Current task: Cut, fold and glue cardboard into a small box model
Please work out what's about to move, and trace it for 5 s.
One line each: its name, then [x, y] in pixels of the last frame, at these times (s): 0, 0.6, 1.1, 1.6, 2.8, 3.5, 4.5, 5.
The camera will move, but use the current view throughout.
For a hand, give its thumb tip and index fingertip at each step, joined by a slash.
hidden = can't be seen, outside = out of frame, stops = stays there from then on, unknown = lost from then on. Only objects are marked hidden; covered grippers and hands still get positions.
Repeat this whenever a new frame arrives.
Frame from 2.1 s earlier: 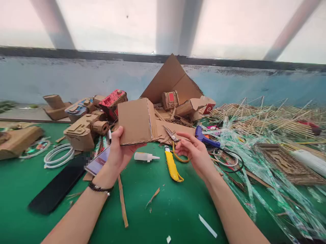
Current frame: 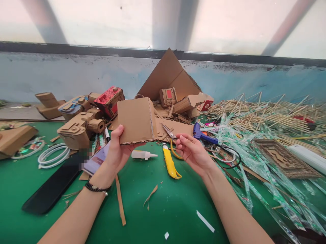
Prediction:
right hand: [179, 137]/[177, 136] [181, 138]/[182, 132] [182, 134]/[182, 142] [177, 140]/[179, 143] [179, 144]/[180, 143] [180, 137]/[181, 139] [180, 138]/[183, 137] [180, 138]/[183, 133]

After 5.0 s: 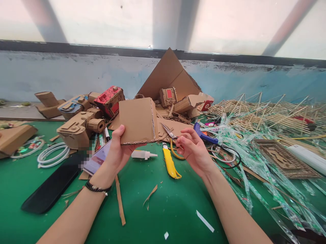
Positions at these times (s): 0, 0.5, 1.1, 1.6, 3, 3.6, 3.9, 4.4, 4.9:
right hand: [180, 138]/[183, 133] [178, 139]/[179, 137] [182, 137]/[180, 141] [180, 138]/[179, 141] [179, 139]/[174, 141] [186, 132]/[186, 148] [180, 136]/[179, 145] [176, 138]/[170, 143] [177, 138]/[171, 142]

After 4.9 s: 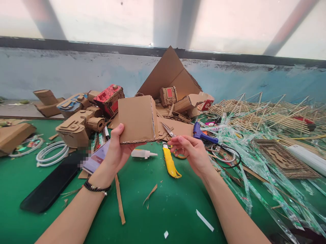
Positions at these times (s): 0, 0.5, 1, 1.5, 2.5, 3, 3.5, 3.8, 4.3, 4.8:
small plain cardboard box: [138, 119] [137, 120] [138, 119] [138, 120] [140, 117] [130, 110] [132, 115] [129, 113] [135, 114] [135, 114]
left hand: [124, 122]/[132, 118] [124, 122]/[133, 119] [124, 122]/[132, 118] [124, 122]/[133, 118] [133, 125]/[136, 119] [127, 123]/[127, 117] [136, 127]/[129, 121] [136, 126]/[130, 118] [139, 126]/[137, 121] [136, 127]/[135, 118]
right hand: [178, 138]/[171, 141] [176, 140]/[172, 142] [177, 137]/[171, 137] [175, 139]/[170, 136] [147, 133]/[161, 107] [158, 132]/[161, 112] [156, 133]/[153, 121] [169, 124]/[168, 120] [161, 129]/[158, 124] [161, 133]/[157, 125]

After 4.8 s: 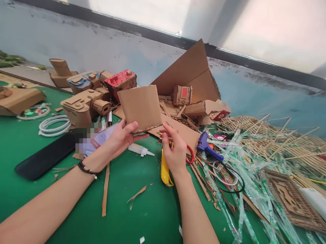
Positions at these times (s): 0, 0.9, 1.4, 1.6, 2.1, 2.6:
small plain cardboard box: [141, 108] [139, 105] [138, 101] [139, 87] [133, 98] [143, 108]
scissors with yellow and red handles: [176, 144] [176, 141] [180, 133] [188, 130] [176, 130] [169, 128]
left hand: [139, 123]/[140, 112] [137, 118]/[139, 112] [134, 111]/[138, 107] [135, 100]/[137, 97] [141, 111]/[137, 105] [154, 124]/[147, 111]
right hand: [163, 136]/[161, 126] [179, 151]/[180, 146] [180, 142]/[186, 140] [179, 134]/[187, 137] [167, 132]/[174, 135] [157, 134]/[167, 132]

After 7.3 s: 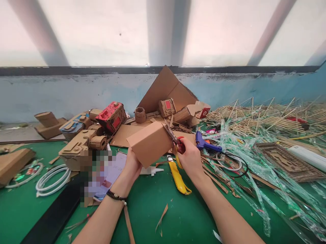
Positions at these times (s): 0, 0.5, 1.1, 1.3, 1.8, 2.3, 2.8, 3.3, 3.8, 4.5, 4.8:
small plain cardboard box: [150, 143] [151, 143] [150, 142] [151, 141] [147, 141] [150, 142] [151, 143] [150, 143] [144, 137] [148, 139] [149, 139]
left hand: [143, 139]/[144, 140] [146, 140]/[145, 141] [148, 143]/[146, 141] [147, 141]/[147, 139] [145, 140]/[143, 140] [148, 142]/[144, 142] [149, 143]/[146, 141] [149, 142]/[146, 142] [142, 137]/[140, 136] [147, 141]/[143, 140] [148, 142]/[144, 140]
right hand: [175, 147]/[175, 145] [176, 147]/[175, 146] [177, 148]/[176, 149] [174, 145]/[177, 150] [170, 145]/[174, 143] stops

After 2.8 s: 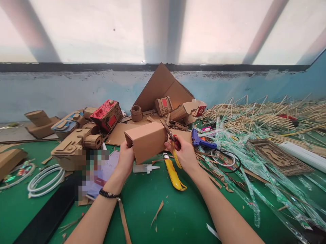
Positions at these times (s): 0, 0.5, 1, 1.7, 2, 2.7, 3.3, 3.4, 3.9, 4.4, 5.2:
small plain cardboard box: [146, 141] [146, 141] [139, 136] [143, 137] [144, 137] [139, 135] [138, 136] [138, 136] [139, 136] [134, 135] [136, 135]
left hand: [144, 142]/[142, 139] [144, 140]/[141, 140] [137, 136]/[135, 135] [142, 140]/[138, 138] [143, 141]/[140, 138] [136, 137]/[136, 133] [136, 138]/[134, 136] [136, 138]/[134, 136] [135, 136]/[134, 134] [132, 137]/[132, 134] [134, 138]/[132, 136]

